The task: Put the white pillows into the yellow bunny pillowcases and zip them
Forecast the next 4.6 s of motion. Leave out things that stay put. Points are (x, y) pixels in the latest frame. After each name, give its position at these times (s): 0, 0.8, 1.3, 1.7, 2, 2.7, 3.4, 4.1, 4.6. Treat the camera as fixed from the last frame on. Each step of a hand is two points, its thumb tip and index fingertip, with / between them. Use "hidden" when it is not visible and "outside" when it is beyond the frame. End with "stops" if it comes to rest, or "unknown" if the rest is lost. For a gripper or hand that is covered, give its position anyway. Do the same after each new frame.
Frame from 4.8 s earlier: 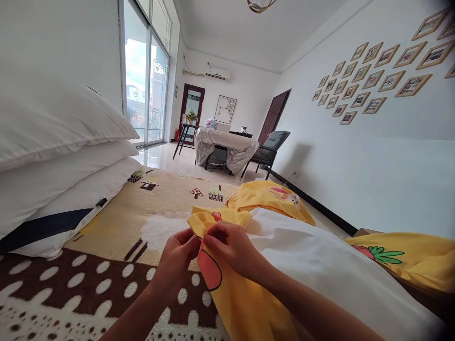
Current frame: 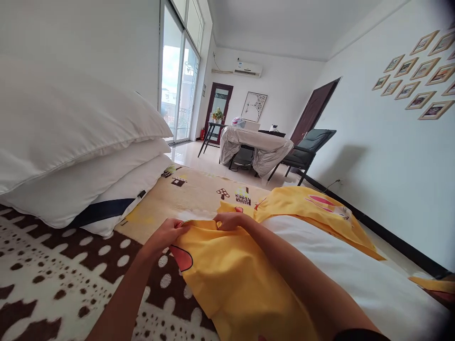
yellow bunny pillowcase: (242, 279) (238, 277) (240, 265) (239, 258) (238, 265) (235, 264) (238, 268) (241, 276) (237, 276)
left hand: (196, 227)/(184, 234) (192, 238)/(197, 234) (191, 238)/(192, 235) (190, 223)/(188, 226) (193, 220)/(194, 217) (197, 220)/(200, 219) (190, 212)/(193, 209) (197, 215)/(197, 216) (196, 215)/(198, 211)

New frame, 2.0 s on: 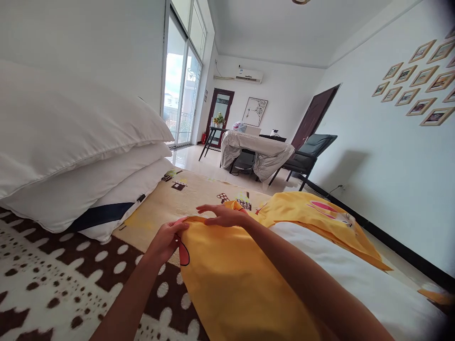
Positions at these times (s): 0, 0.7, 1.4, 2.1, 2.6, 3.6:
yellow bunny pillowcase: (238, 275) (235, 274) (239, 278) (241, 287) (238, 286) (237, 287)
left hand: (192, 226)/(194, 224) (196, 227)/(200, 226) (190, 218)/(192, 215) (196, 221)/(197, 222) (195, 221)/(198, 217) (191, 217)/(193, 225)
right hand: (207, 224)/(198, 212) (198, 214)/(201, 218) (201, 208)/(204, 213) (198, 227)/(199, 233) (199, 220)/(202, 225) (191, 229)/(193, 232)

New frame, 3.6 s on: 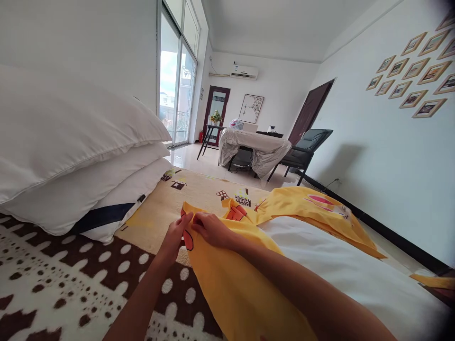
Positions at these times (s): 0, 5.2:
yellow bunny pillowcase: (238, 279) (217, 268)
left hand: (192, 214)/(193, 222) (185, 228)/(188, 225)

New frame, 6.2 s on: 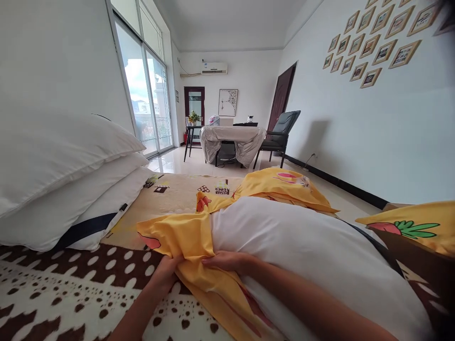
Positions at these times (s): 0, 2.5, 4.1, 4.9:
yellow bunny pillowcase: (196, 248) (201, 230) (207, 237) (219, 226)
white pillow with navy stripe: (306, 254) (295, 230) (289, 209) (289, 209)
right hand: (203, 268)/(201, 271) (237, 183)/(242, 179) (233, 225)/(207, 207) (240, 204)/(235, 205)

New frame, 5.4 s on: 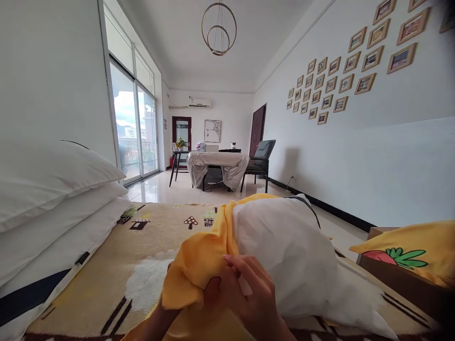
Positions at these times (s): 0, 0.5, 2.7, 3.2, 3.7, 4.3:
yellow bunny pillowcase: (203, 265) (206, 263) (210, 267) (221, 262) (213, 254) (217, 249)
right hand: (229, 266)/(220, 257) (217, 275)/(210, 277) (236, 255)/(249, 257) (247, 244)/(246, 251) (216, 285)/(213, 279) (221, 281)/(223, 297)

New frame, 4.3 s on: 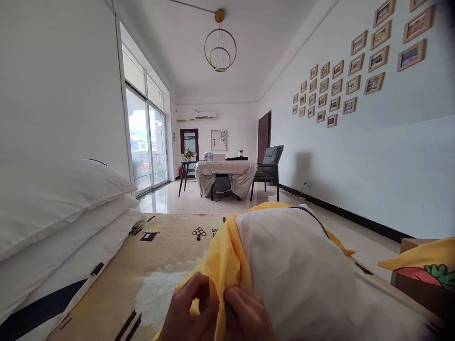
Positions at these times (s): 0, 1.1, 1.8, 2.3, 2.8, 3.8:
yellow bunny pillowcase: (222, 265) (226, 268) (229, 274) (228, 270) (227, 269) (224, 274)
left hand: (216, 303)/(214, 304) (222, 320)/(215, 340) (218, 306)/(218, 317) unknown
right hand: (227, 300)/(229, 318) (223, 315)/(226, 318) (223, 338)/outside (245, 312)/(237, 321) (233, 306)/(233, 307) (227, 302)/(219, 308)

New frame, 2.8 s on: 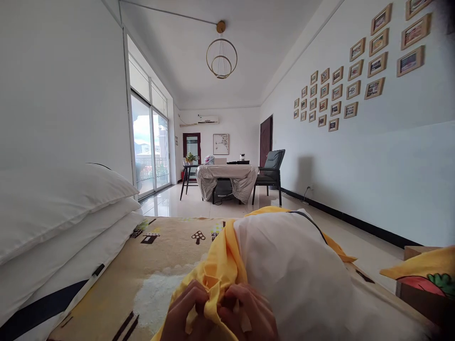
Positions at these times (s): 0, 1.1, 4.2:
yellow bunny pillowcase: (220, 270) (218, 275) (178, 335)
left hand: (213, 312)/(207, 321) (217, 317)/(216, 326) outside
right hand: (224, 304)/(224, 305) (219, 301)/(212, 307) (224, 292)/(237, 295)

